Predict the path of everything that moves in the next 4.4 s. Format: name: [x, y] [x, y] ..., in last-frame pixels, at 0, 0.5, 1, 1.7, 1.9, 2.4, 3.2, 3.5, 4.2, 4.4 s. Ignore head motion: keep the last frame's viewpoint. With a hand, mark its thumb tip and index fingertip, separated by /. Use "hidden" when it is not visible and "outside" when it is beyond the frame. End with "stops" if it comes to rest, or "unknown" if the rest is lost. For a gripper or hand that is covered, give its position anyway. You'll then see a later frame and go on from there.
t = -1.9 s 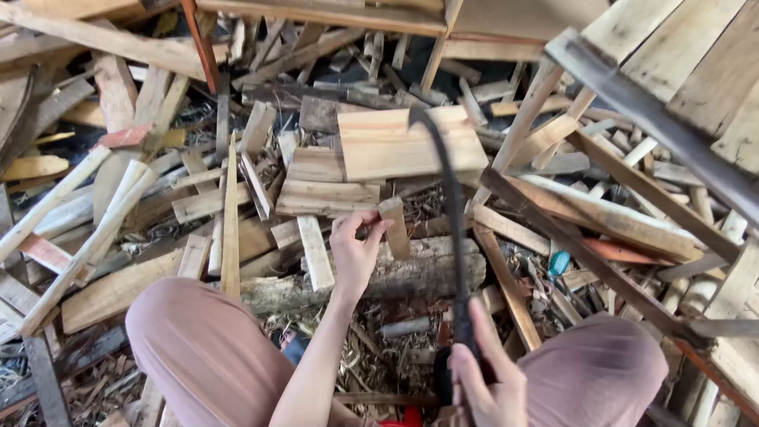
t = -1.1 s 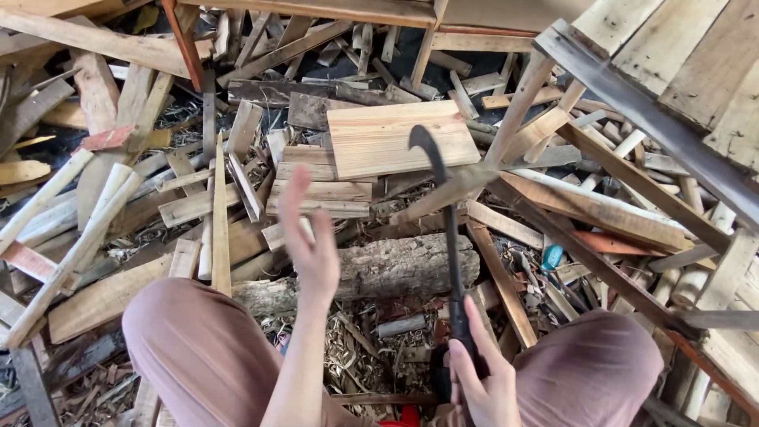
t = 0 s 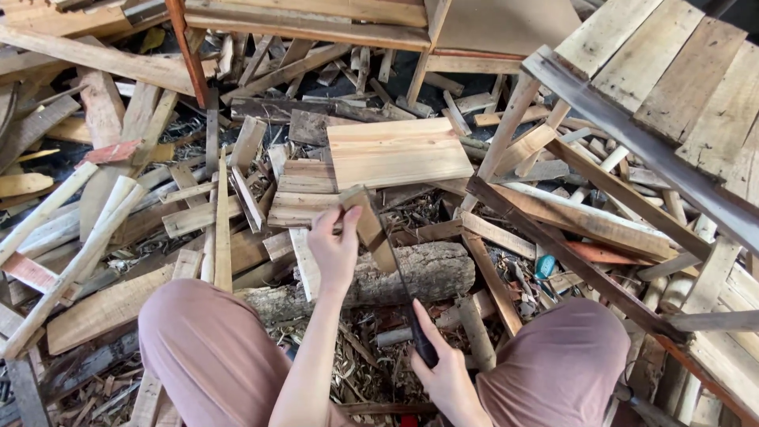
black hooked billhook: [407, 297] [410, 292] [423, 285] [420, 285] [412, 284] [416, 291] [437, 276] [425, 294] [438, 271] [417, 297]
short wooden stick: [370, 230] [382, 228] [395, 216] [399, 227] [388, 226] [390, 230] [415, 195] [410, 232] [425, 190] [393, 230]
left hand: [361, 210]/[355, 205] [392, 222]/[374, 206] [402, 217]/[386, 194] [311, 237]/[312, 225] [333, 251]/[333, 237] [364, 244]/[349, 223] [311, 238]/[315, 224] stops
right hand: [415, 359]/[420, 301] [416, 346]/[421, 296] [432, 369]/[441, 312] [428, 359]/[439, 311] [420, 360]/[425, 312] [421, 368]/[427, 320] [434, 356]/[451, 306] [428, 372]/[438, 325] [431, 350]/[451, 298] [423, 367]/[429, 320]

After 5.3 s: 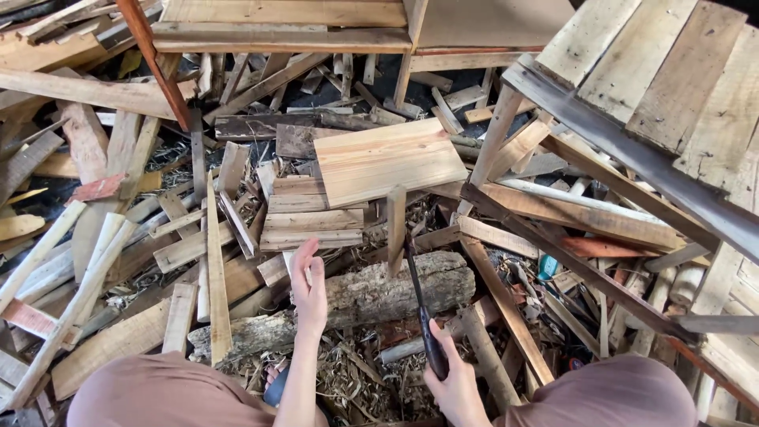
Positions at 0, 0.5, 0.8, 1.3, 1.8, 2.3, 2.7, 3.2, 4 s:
black hooked billhook: [420, 301] [416, 300] [422, 285] [426, 304] [434, 281] [413, 313] [408, 310] [405, 307] [413, 298]
short wooden stick: [396, 231] [384, 231] [390, 207] [388, 227] [397, 203] [362, 240] [349, 246] [351, 245] [359, 264]
left hand: [317, 261]/[316, 240] [318, 261]/[312, 240] [328, 262]/[315, 241] [357, 263]/[333, 232] [315, 262]/[277, 202] [368, 249]/[343, 221] [350, 243]/[343, 227] [352, 238]/[342, 230] [344, 253]/[348, 236]
right hand: [429, 373]/[434, 324] [426, 373]/[428, 324] [429, 373]/[437, 315] [424, 373]/[426, 320] [430, 373]/[436, 315] [425, 389]/[420, 332] [420, 386]/[415, 333] [420, 379]/[418, 333] [400, 319]/[412, 287]

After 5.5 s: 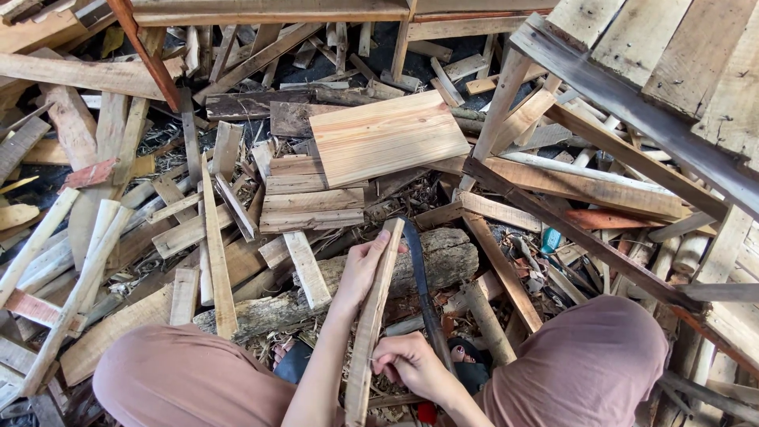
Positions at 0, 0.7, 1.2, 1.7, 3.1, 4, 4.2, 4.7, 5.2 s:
black hooked billhook: [427, 308] [427, 308] [431, 304] [425, 311] [422, 306] [440, 253] [427, 302] [433, 289] [439, 294]
short wooden stick: [372, 318] [322, 276] [370, 232] [380, 230] [375, 228] [368, 219] [369, 221] [358, 231] [371, 231]
left hand: [387, 235]/[405, 254] [273, 225]/[289, 237] [362, 232]/[354, 212] [377, 227]/[365, 213] [371, 219]/[357, 221] [361, 209]/[348, 206] [360, 211]/[348, 212] [315, 222]/[314, 195] [355, 224]/[344, 186]
right hand: [397, 366]/[377, 372] [444, 303]/[482, 262] [430, 337]/[434, 302] [432, 378]/[440, 313] [435, 360]/[440, 316] [453, 336]/[471, 299] [434, 350]/[444, 324] [435, 338]/[448, 306] [439, 334]/[447, 324]

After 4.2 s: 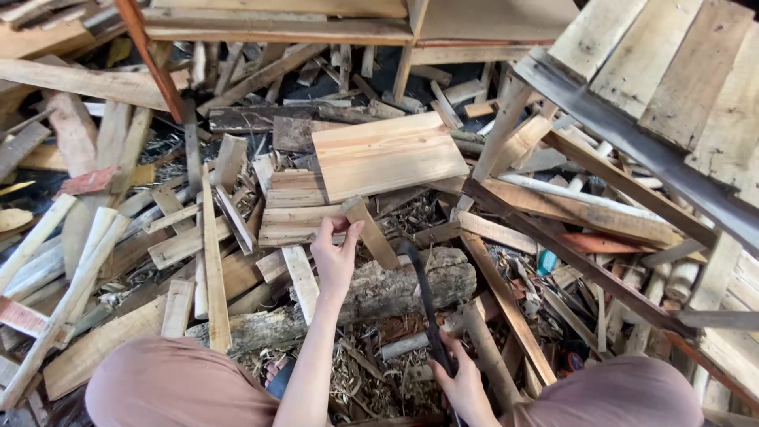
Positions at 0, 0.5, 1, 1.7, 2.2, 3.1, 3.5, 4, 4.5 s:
black hooked billhook: [431, 316] [435, 300] [440, 303] [426, 309] [412, 315] [425, 296] [426, 312] stops
short wooden stick: [371, 234] [361, 244] [373, 243] [377, 247] [365, 238] [373, 242] [374, 240] [388, 243] [395, 250]
left hand: [363, 223]/[351, 224] [320, 233]/[318, 206] [358, 236]/[348, 198] [374, 238]/[355, 216] [358, 219]/[344, 206] [362, 213]/[349, 201] [361, 214]/[352, 202] [380, 208]/[371, 195] [387, 214]/[379, 204]
right hand: [432, 364]/[442, 338] [433, 352]/[446, 320] [437, 348]/[445, 338] [429, 364]/[439, 319] [423, 373]/[429, 336] [428, 348]/[440, 309] [429, 355]/[438, 329] [429, 359]/[441, 329] [426, 374]/[446, 329]

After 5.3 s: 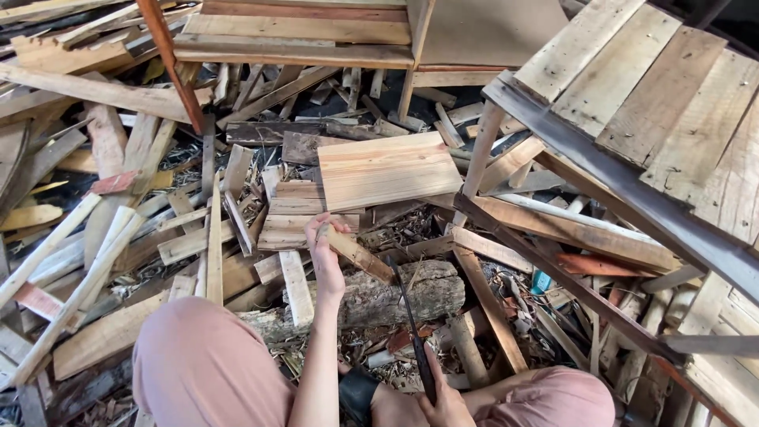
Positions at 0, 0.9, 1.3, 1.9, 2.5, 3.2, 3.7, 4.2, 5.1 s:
black hooked billhook: [413, 326] [433, 277] [441, 274] [456, 259] [464, 265] [464, 249] [407, 299] [413, 321] [474, 266]
short wooden stick: [357, 254] [369, 251] [361, 251] [361, 244] [359, 238] [359, 236] [356, 240] [357, 242] [360, 237]
left hand: [327, 235]/[331, 215] [367, 241]/[352, 216] [357, 239]/[340, 221] [354, 229]/[341, 221] [351, 223]/[335, 216] [355, 222]/[343, 210] [349, 225]/[336, 218] [355, 228]/[338, 219] [339, 203]/[320, 188]
right hand: [423, 401]/[432, 348] [430, 365]/[451, 311] [439, 360]/[460, 307] [450, 359]/[475, 307] [457, 359]/[481, 310] [454, 342]/[479, 295] [415, 361]/[427, 315] [418, 377]/[425, 342] [459, 358]/[483, 307]

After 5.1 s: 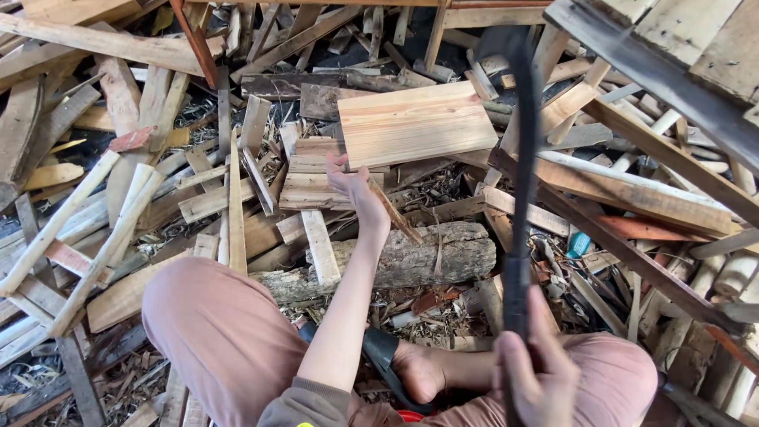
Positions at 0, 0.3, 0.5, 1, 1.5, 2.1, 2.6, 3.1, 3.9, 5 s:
black hooked billhook: [518, 243] [450, 302] [456, 264] [441, 306] [443, 305] [435, 299] [496, 245] [470, 256] [486, 250] [462, 271]
short wooden stick: [389, 208] [396, 210] [393, 213] [385, 214] [384, 216] [385, 216] [393, 212] [398, 207] [408, 195] [406, 200]
left hand: [367, 170]/[346, 154] [376, 172]/[365, 158] [375, 177]/[361, 159] [356, 182]/[326, 159] [357, 184]/[320, 163] [371, 189]/[346, 168] [370, 182]/[344, 155] [378, 166]/[366, 153] [400, 152]/[367, 133] [386, 161]/[371, 151]
right hand: [498, 342]/[527, 288] [456, 359]/[464, 321] [463, 342]/[478, 288] [447, 361]/[455, 328] [446, 359]/[456, 324] [445, 355]/[450, 327] [490, 342]/[504, 305] [476, 343]/[490, 293] [486, 329]/[491, 304] [470, 329]/[475, 295]

